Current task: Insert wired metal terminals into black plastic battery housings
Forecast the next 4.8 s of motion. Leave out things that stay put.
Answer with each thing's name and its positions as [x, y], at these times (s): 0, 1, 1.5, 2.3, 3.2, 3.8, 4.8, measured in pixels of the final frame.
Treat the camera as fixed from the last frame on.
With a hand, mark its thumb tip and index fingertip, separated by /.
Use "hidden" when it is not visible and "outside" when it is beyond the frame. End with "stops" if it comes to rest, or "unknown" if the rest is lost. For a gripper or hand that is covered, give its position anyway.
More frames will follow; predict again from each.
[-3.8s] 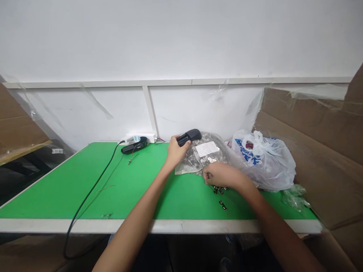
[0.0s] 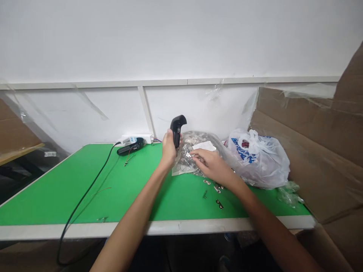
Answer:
black plastic battery housing: [178, 128] [201, 143] [201, 144] [201, 145] [202, 145] [201, 142] [202, 145]
small metal terminal: [192, 155] [201, 146] [202, 146] [202, 146] [202, 148] [202, 145] hidden
left hand: [168, 126]/[178, 132] [199, 141]/[199, 143] [200, 142]/[201, 141] [200, 141]/[203, 143] [198, 144]/[201, 142] [198, 144]/[199, 138] unknown
right hand: [195, 158]/[189, 157] [204, 147]/[201, 148] [204, 148]/[200, 148] [203, 148]/[200, 149] [204, 150]/[200, 151] [202, 147]/[200, 147] [197, 154]/[195, 146]

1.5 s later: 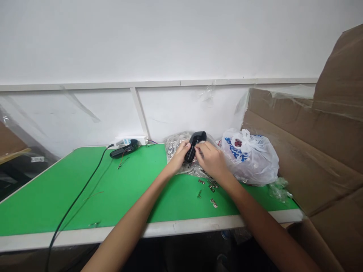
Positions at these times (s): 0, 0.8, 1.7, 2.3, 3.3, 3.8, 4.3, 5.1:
right hand: [197, 148]/[194, 149] [196, 149]/[193, 150] [197, 150]/[193, 152] [195, 148]/[194, 148] [190, 155]/[188, 148] [196, 147]/[195, 148] [198, 147]/[196, 150] [197, 150]/[196, 153]

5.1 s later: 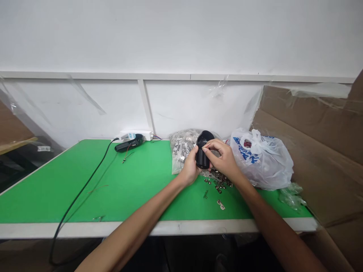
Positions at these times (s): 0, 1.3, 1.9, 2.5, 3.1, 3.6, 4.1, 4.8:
black plastic battery housing: [204, 149] [204, 150] [203, 151] [204, 152] [207, 146] [211, 145] [208, 147] [206, 150]
left hand: [200, 144]/[208, 149] [199, 147]/[209, 151] [199, 149]/[209, 153] [200, 148]/[207, 150] [200, 141]/[211, 145] [211, 154]/[208, 135] [211, 157]/[208, 140] [210, 158]/[208, 142]
right hand: [205, 148]/[204, 151] [206, 147]/[205, 149] [204, 149]/[204, 151] [204, 150]/[205, 152] [208, 143]/[210, 145] [213, 139]/[211, 140] [208, 141]/[210, 149] [206, 145]/[210, 151]

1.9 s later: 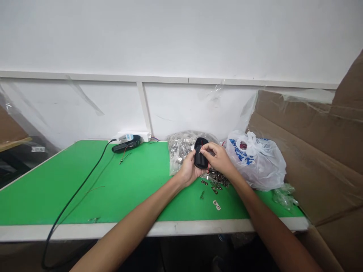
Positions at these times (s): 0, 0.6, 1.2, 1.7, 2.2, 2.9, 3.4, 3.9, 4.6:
black plastic battery housing: [201, 153] [201, 154] [205, 148] [208, 146] [205, 148] [203, 151] [203, 152] [200, 146] [193, 147]
left hand: [196, 150]/[206, 155] [197, 150]/[204, 152] [198, 143]/[208, 146] [208, 155]/[205, 136] [208, 158]/[205, 141] [207, 159]/[205, 143] [207, 160]/[205, 144] [204, 155]/[200, 140] [189, 139]/[197, 145]
right hand: [202, 150]/[202, 152] [201, 151]/[202, 154] [206, 144]/[207, 146] [210, 140]/[208, 142] [205, 143]/[207, 150] [203, 146]/[207, 152] [202, 148]/[206, 151] [205, 142]/[204, 147] [201, 149]/[194, 143]

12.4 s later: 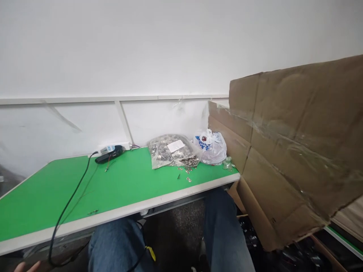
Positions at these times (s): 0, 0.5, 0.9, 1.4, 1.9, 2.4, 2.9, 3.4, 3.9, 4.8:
bunch of black battery housings: hidden hidden hidden [134, 147] [135, 153] [136, 162] [134, 160] stops
black plastic battery housing: hidden hidden hidden hidden hidden [157, 149] [158, 146] [161, 145] [160, 151] [173, 134]

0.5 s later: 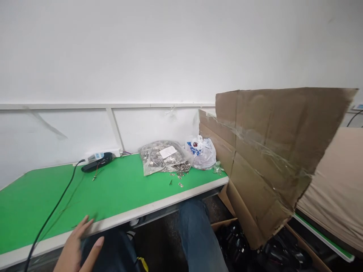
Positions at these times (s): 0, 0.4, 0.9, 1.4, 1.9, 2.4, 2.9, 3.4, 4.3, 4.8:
bunch of black battery housings: hidden hidden [127, 156] [127, 161] [128, 171] [126, 168] stops
black plastic battery housing: hidden hidden hidden hidden [150, 157] [150, 153] [154, 153] [153, 159] [166, 141] [150, 155]
left hand: [103, 236]/[97, 216] [120, 220]/[126, 208] [129, 146]/[137, 149] [120, 149]/[126, 152] [135, 155]/[131, 158] [146, 160]/[142, 154] [150, 161]/[143, 146] [149, 162]/[151, 153] [148, 154]/[147, 158] [149, 152]/[151, 158]

